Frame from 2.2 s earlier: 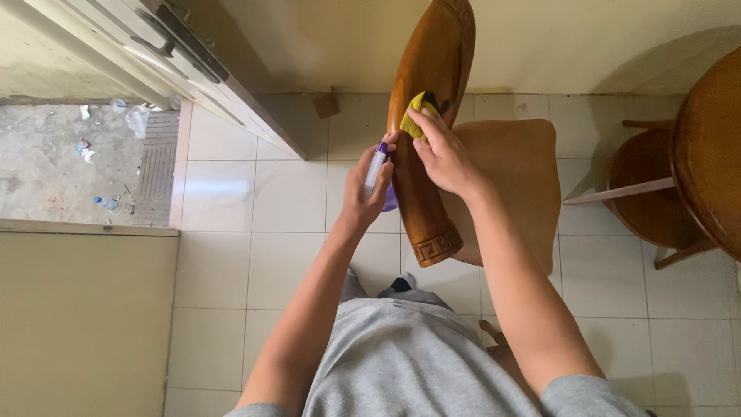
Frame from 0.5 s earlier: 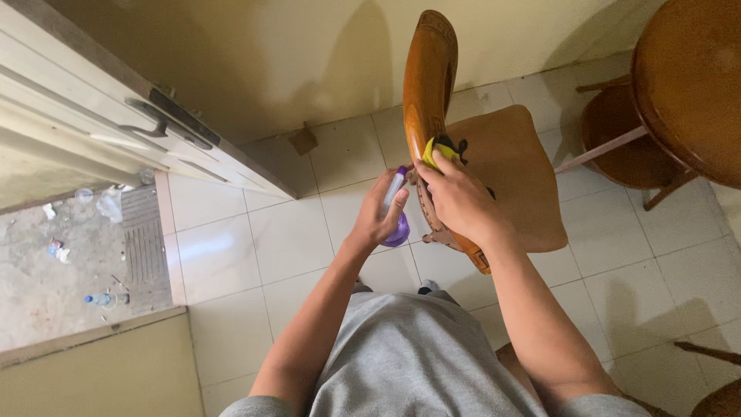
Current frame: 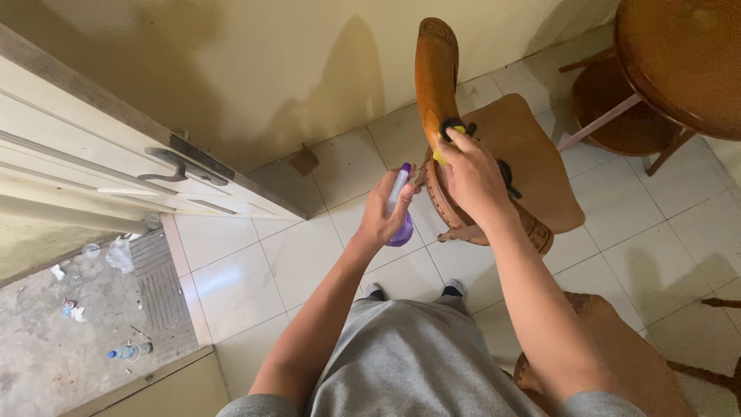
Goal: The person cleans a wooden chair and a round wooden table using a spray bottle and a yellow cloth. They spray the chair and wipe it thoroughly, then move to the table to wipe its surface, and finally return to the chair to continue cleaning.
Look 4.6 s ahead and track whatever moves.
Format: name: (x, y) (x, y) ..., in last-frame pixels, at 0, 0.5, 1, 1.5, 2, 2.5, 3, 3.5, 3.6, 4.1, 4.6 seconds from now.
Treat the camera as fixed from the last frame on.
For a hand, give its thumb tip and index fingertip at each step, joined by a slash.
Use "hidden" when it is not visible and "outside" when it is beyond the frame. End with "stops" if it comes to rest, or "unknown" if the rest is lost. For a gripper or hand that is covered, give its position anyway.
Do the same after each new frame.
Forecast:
purple spray bottle: (398, 211) (405, 206) (417, 194) (424, 216) (438, 212) (444, 233) (450, 222) (452, 220) (451, 222) (459, 229) (459, 229)
yellow cloth with black trim: (449, 138) (446, 133) (458, 149) (473, 167) (483, 173) (478, 170) (486, 182) (484, 185) (492, 169) (483, 172) (487, 173)
left hand: (412, 184)/(410, 170) (424, 185)/(423, 170) (436, 194)/(438, 174) (453, 215)/(459, 191) (460, 216)/(459, 196) (478, 222)/(475, 198) (474, 192)/(471, 185) (475, 190)/(469, 181) (474, 192)/(468, 189) (484, 199)/(476, 186) (481, 202)/(478, 191)
right hand: (450, 165)/(438, 136) (447, 167)/(424, 145) (455, 166)/(484, 112) (474, 180)/(482, 156) (484, 181)/(488, 182) (483, 181)/(484, 179) (497, 196)/(492, 168) (494, 198)/(484, 176) (505, 180)/(490, 161) (497, 183)/(485, 162) (499, 186)/(489, 163)

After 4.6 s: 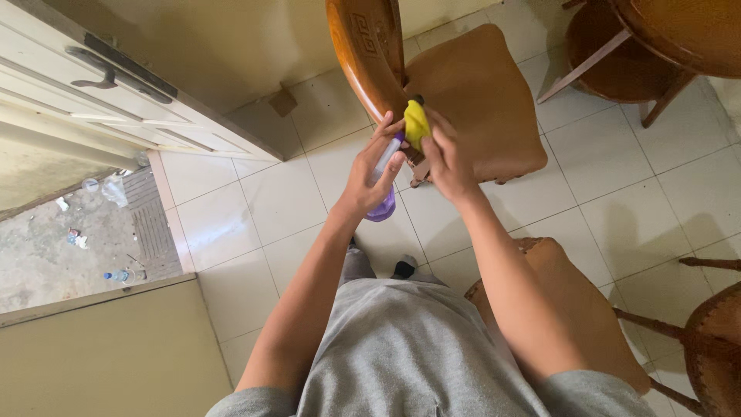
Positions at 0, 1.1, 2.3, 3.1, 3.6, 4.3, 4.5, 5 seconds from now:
purple spray bottle: (383, 182) (384, 176) (382, 178) (400, 154) (401, 155) (400, 156) (402, 163) (396, 158)
yellow cloth with black trim: (416, 123) (417, 141) (427, 130) (434, 139) (432, 137) (455, 146) (462, 130) (446, 109)
left hand: (402, 153)/(406, 142) (399, 153)/(404, 132) (400, 154)/(408, 129) (420, 149)/(418, 126) (419, 147)/(420, 126) (407, 143)/(415, 119) (405, 140)/(419, 124) (408, 127)/(414, 121)
right hand: (427, 136)/(419, 112) (423, 163)/(426, 138) (436, 123)/(424, 117) (439, 138)/(435, 124) (432, 137)/(427, 108) (441, 129)/(454, 114) (457, 78)/(467, 76) (457, 59)/(453, 52)

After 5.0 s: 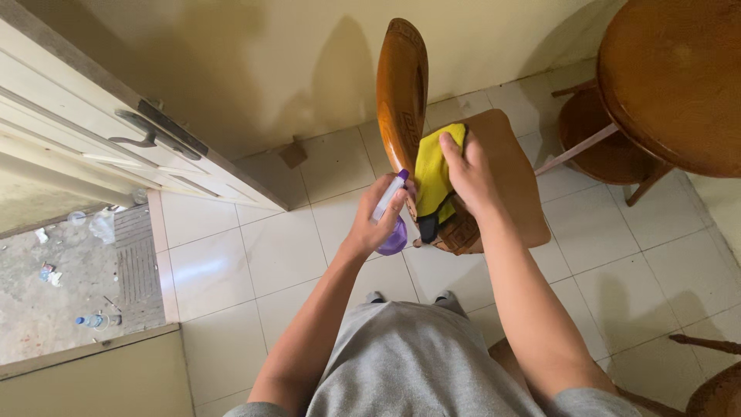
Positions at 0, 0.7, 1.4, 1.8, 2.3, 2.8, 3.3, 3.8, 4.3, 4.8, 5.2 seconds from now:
purple spray bottle: (390, 217) (401, 210) (401, 208) (399, 205) (392, 208) (393, 206) (397, 203) (396, 192) (399, 184) (392, 173) (389, 174)
yellow cloth with black trim: (435, 176) (417, 153) (428, 154) (423, 139) (416, 141) (414, 144) (418, 143) (414, 122) (415, 99) stops
left hand: (403, 192)/(408, 185) (412, 188)/(411, 168) (411, 190)/(406, 172) (411, 194)/(405, 170) (404, 191)/(402, 175) (405, 191)/(401, 172) (411, 193)/(404, 166) (406, 184)/(397, 156) (405, 177)/(393, 147) (399, 170)/(389, 138) (394, 170)/(387, 138)
right hand: (446, 137)/(443, 130) (418, 172)/(421, 146) (430, 178)/(430, 167) (420, 153)/(418, 142) (418, 164)/(418, 139) (409, 161)/(411, 146) (419, 163)/(415, 135) (413, 141)/(411, 109) (399, 114)/(391, 85) (404, 123)/(402, 89) (400, 121)/(396, 89)

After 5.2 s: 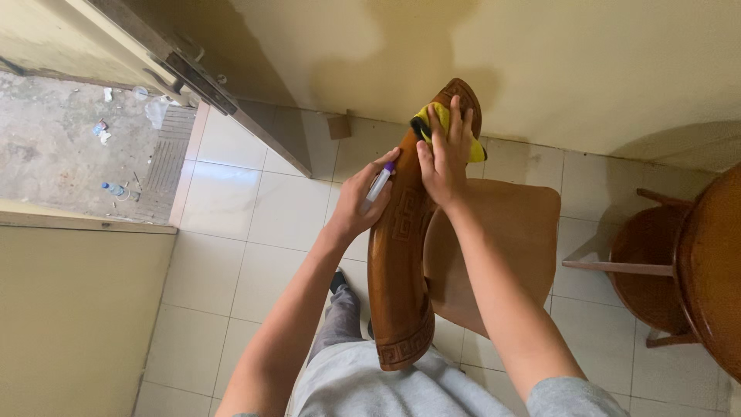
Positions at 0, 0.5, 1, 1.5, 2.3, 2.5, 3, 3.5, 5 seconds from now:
purple spray bottle: (377, 188) (377, 187) (381, 187) (378, 181) (366, 208) (365, 205) (379, 204) (419, 187) (458, 232)
yellow cloth with black trim: (445, 130) (448, 120) (448, 127) (436, 152) (411, 159) (414, 158) (396, 156) (435, 151) (493, 100)
left hand: (385, 186)/(392, 152) (387, 183)/(391, 156) (391, 183)/(395, 156) (392, 180)/(390, 150) (380, 184)/(390, 165) (380, 183)/(388, 167) (392, 175)/(395, 156) (428, 173)/(423, 150) (458, 192)/(461, 176)
right hand: (419, 141)/(431, 108) (422, 129)/(443, 95) (413, 141)/(459, 110) (428, 167)/(439, 142) (409, 139)/(407, 131) (414, 131)/(413, 130) (422, 143)/(394, 122) (438, 143)/(420, 124) (504, 96)/(485, 70)

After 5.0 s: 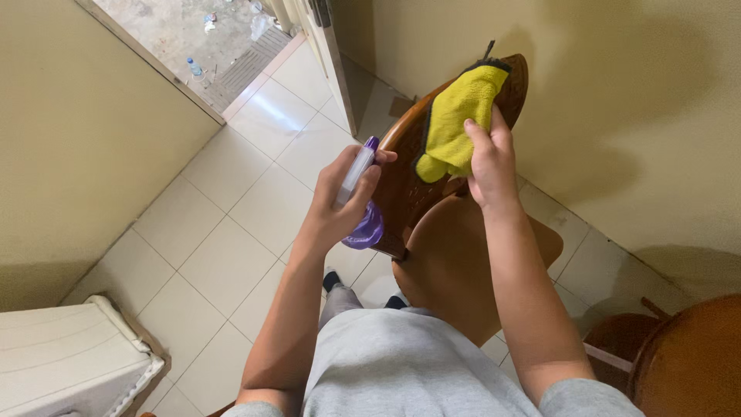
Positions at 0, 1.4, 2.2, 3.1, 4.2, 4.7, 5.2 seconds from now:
purple spray bottle: (360, 203) (402, 235) (515, 282) (586, 322) (560, 349) (537, 354) (537, 354)
yellow cloth with black trim: (461, 120) (439, 220) (529, 302) (606, 339) (615, 353) (626, 330) (577, 338)
left hand: (375, 167)/(388, 158) (424, 239)/(420, 210) (530, 302)/(517, 278) (607, 333)/(597, 325) (573, 366)/(575, 343) (593, 314)/(580, 292) (578, 312)/(588, 307)
right hand: (470, 120)/(466, 92) (455, 219)/(452, 204) (539, 306)/(539, 295) (610, 346)/(610, 342) (626, 362)/(627, 358) (645, 342)/(647, 336) (591, 335)/(633, 316)

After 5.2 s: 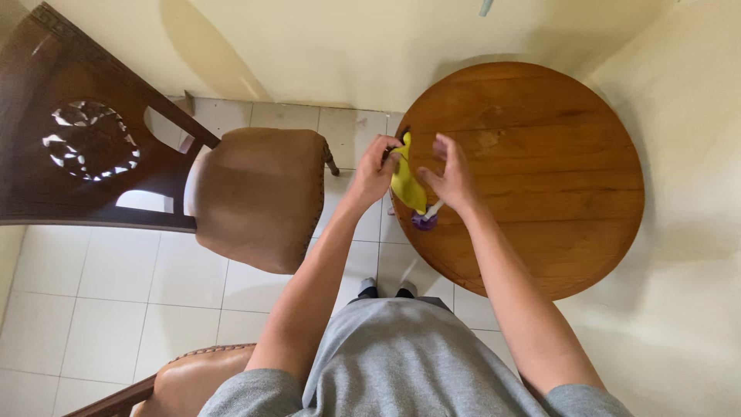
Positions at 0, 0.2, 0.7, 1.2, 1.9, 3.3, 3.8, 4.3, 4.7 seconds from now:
yellow cloth with black trim: (405, 176) (394, 173) (386, 168) (401, 154) (360, 160) (369, 158) (362, 146) (349, 169) (357, 163)
left hand: (396, 155)/(398, 146) (393, 158)/(399, 149) (353, 177)/(346, 172) (341, 172)/(342, 166) (349, 125)/(347, 104) (349, 146)/(337, 147) (337, 146)/(325, 134) (325, 145)/(313, 135) (342, 167)/(312, 132)
right hand: (420, 169)/(439, 136) (399, 171)/(399, 137) (410, 140)/(403, 132) (451, 118)/(446, 113) (365, 132)/(363, 123) (396, 129)/(398, 130) (395, 124)/(397, 125) (362, 163)/(365, 134) (375, 152)/(373, 130)

